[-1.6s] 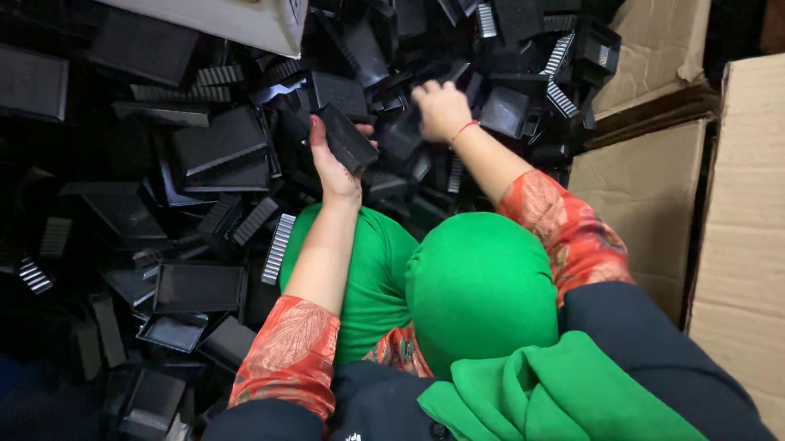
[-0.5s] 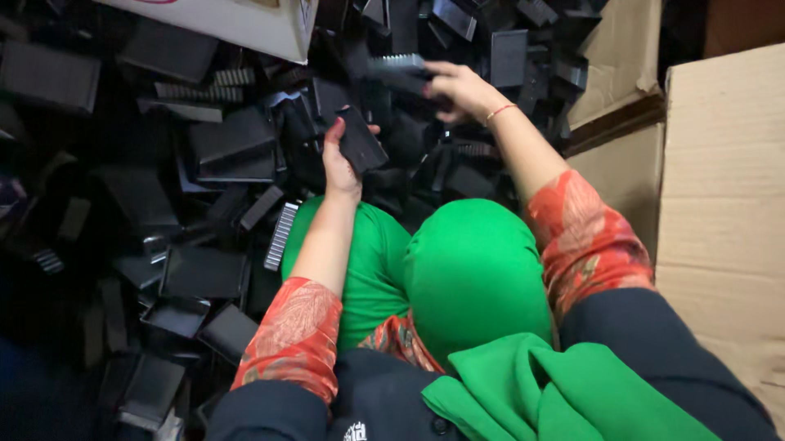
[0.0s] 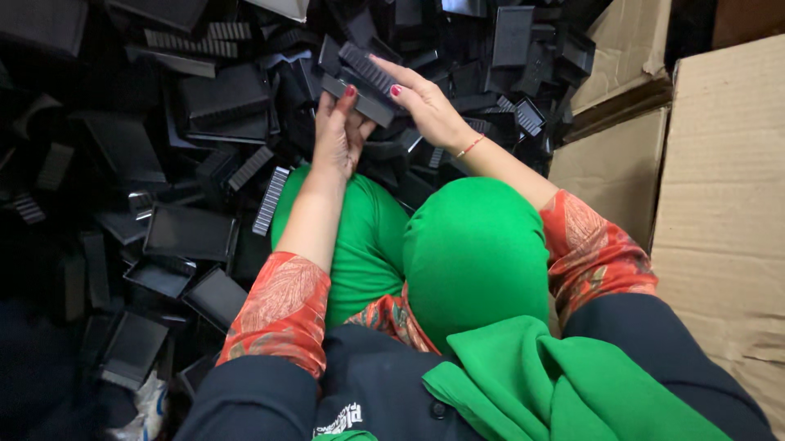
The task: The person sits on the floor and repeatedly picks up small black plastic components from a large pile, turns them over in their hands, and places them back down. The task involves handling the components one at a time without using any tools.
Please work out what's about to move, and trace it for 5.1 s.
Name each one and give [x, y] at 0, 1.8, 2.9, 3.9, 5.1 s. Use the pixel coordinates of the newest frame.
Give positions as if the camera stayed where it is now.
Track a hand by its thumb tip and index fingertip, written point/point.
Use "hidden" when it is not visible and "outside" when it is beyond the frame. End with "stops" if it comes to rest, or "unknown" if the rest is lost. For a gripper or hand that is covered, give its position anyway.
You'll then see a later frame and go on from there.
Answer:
black plastic case tray: hidden hidden [329, 121] [354, 115] hidden
left hand: [348, 90]/[347, 73] [309, 1]/outside [289, 99]/[329, 99] [357, 105]/[333, 76] unknown
right hand: [393, 97]/[373, 63] [394, 92]/[393, 71] [357, 96]/[353, 23] [384, 106]/[368, 71] [381, 132]/[376, 105]

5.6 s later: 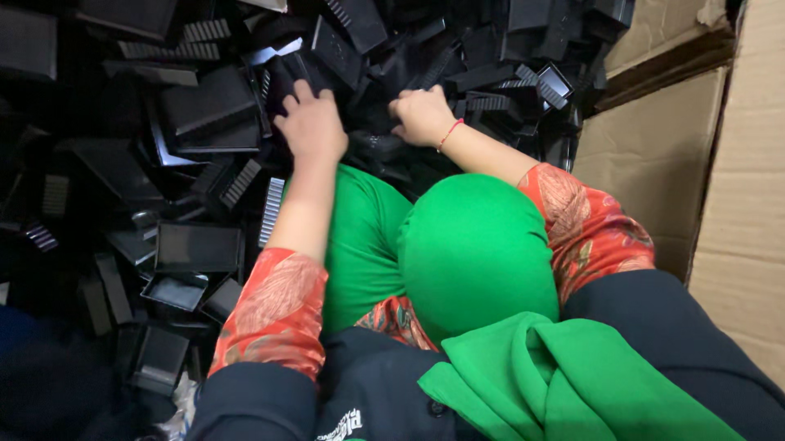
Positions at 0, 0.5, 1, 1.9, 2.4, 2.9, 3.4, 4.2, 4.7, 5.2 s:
small black ribbed plastic case lid: hidden [426, 68] [409, 74] stops
large black ribbed plastic case lid: hidden hidden hidden [256, 135] [287, 128] [335, 108] [364, 103] [364, 110] [354, 90] hidden
large black plastic case tray: hidden hidden hidden hidden hidden hidden [369, 95] [370, 98] [354, 103] hidden
left hand: [326, 127]/[321, 102] [344, 146]/[327, 118] [333, 120]/[320, 119] [200, 146]/[250, 75] [244, 129]/[278, 71] [316, 88]/[320, 79] [367, 99]/[346, 67] [361, 97]/[341, 62] [366, 91]/[299, 68] outside
right hand: [398, 130]/[398, 115] [436, 64]/[437, 17] [449, 109]/[468, 57] [320, 119]/[310, 107] [333, 130]/[332, 118] [404, 90]/[389, 79] [387, 136]/[353, 63] [381, 144]/[354, 66] [382, 123]/[369, 101] [428, 22]/[422, 11]

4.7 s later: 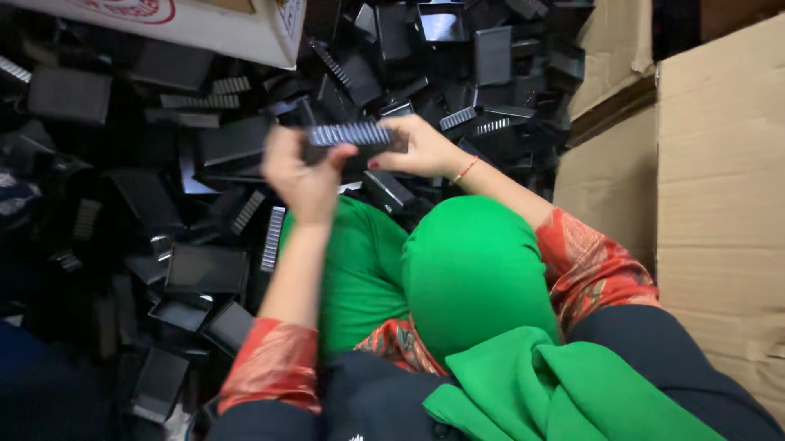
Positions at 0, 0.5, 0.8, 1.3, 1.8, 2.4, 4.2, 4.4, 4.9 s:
small black ribbed plastic case lid: [397, 118] [397, 118] [399, 131] [379, 147] [370, 144] [379, 134] hidden hidden hidden
black plastic case tray: hidden hidden hidden hidden [434, 97] [384, 125] hidden hidden hidden
black plastic case tray: hidden hidden hidden hidden hidden hidden [389, 119] [389, 119] [355, 128]
left hand: [361, 130]/[306, 116] [357, 34]/[322, 12] [361, 136]/[364, 139] [359, 138]/[362, 139] [366, 136]/[362, 127] [384, 132]/[371, 111] [348, 120]/[362, 127] [349, 121]/[362, 129] [330, 120]/[359, 122]
right hand: [378, 165]/[366, 147] [415, 84]/[410, 76] [402, 150]/[401, 126] [404, 157]/[403, 159] [423, 117]/[418, 110] [398, 136]/[382, 107] unknown

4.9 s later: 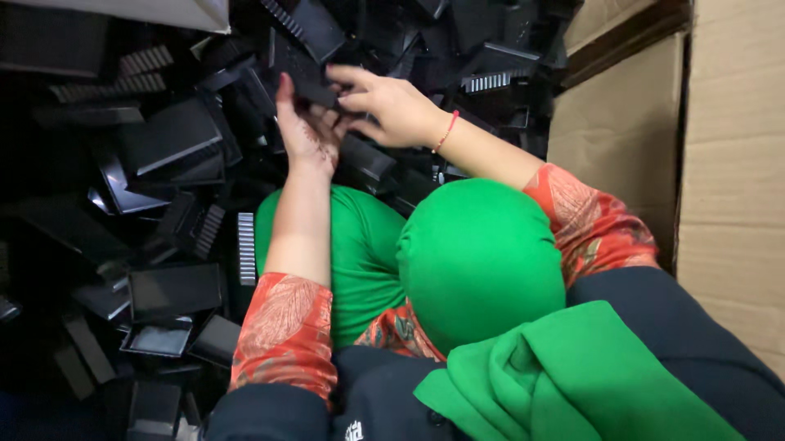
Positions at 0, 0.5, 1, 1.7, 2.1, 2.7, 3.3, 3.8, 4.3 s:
black plastic case tray: [314, 83] [327, 90] [355, 88] [364, 90] hidden hidden hidden hidden hidden
black ribbed plastic case lid: hidden hidden [370, 51] [365, 75] hidden hidden hidden hidden hidden
black ribbed plastic case lid: hidden hidden hidden hidden hidden outside [331, 83] [339, 111] [341, 110]
left hand: [281, 75]/[317, 73] [309, 84]/[302, 59] [341, 83]/[330, 50] [339, 65]/[337, 72] [275, 72]/[323, 60] [322, 65]/[347, 77] [350, 81]/[302, 60] [332, 82]/[331, 76] [330, 81]/[333, 80]
right hand: [355, 126]/[336, 98] [420, 100]/[419, 73] [380, 65]/[370, 25] [375, 116]/[359, 59] unknown

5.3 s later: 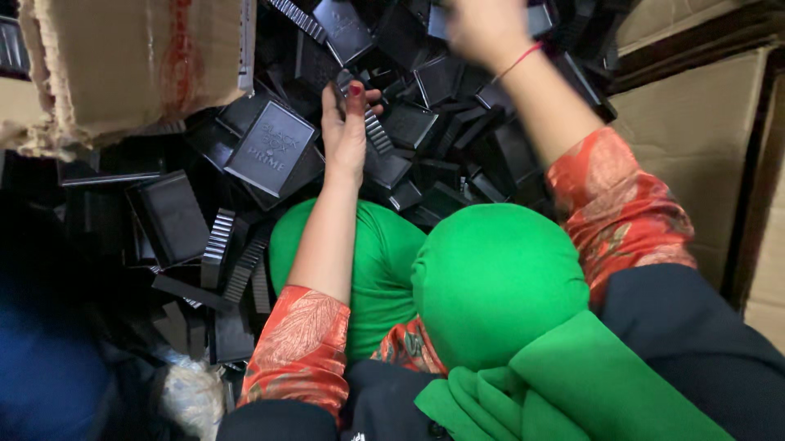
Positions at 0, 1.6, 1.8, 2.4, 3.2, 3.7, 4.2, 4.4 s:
black ribbed plastic case lid: [365, 115] [362, 95] [371, 97] [369, 98] [365, 93] [357, 100] stops
black plastic case tray: hidden hidden [419, 40] [378, 84] [365, 76] [354, 82] [352, 80] [348, 86]
left hand: [355, 86]/[355, 75] [333, 62]/[349, 45] [336, 67]/[363, 49] [356, 90]/[359, 44] [362, 88]/[350, 43] [353, 98]/[345, 51] stops
right hand: [436, 52]/[436, 43] outside [427, 28]/outside [383, 105]/[360, 34] [378, 96]/[353, 51] [375, 98]/[349, 56] [372, 102]/[346, 61] [372, 109]/[342, 71]

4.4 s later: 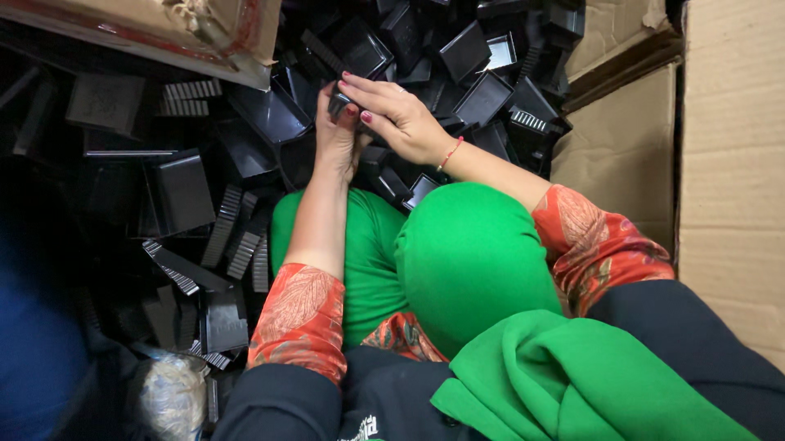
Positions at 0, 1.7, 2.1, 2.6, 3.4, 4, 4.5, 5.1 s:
black plastic case tray: hidden hidden [379, 112] [347, 107] [356, 117] [352, 97] [382, 112] [383, 115]
black ribbed plastic case lid: hidden hidden hidden hidden hidden [381, 115] [391, 95] [386, 102]
left hand: [351, 104]/[342, 76] [329, 84]/[364, 93] [329, 95]/[357, 100] [362, 117]/[361, 94] [334, 112]/[339, 77] [358, 98]/[336, 74] [380, 103]/[364, 77] [370, 92]/[354, 87]
right hand: [367, 118]/[343, 85] [412, 62]/[409, 32] [369, 139]/[380, 78] [365, 124]/[359, 153] [411, 71]/[403, 62] [364, 111]/[383, 52] [383, 96]/[378, 53] [393, 135]/[380, 87]

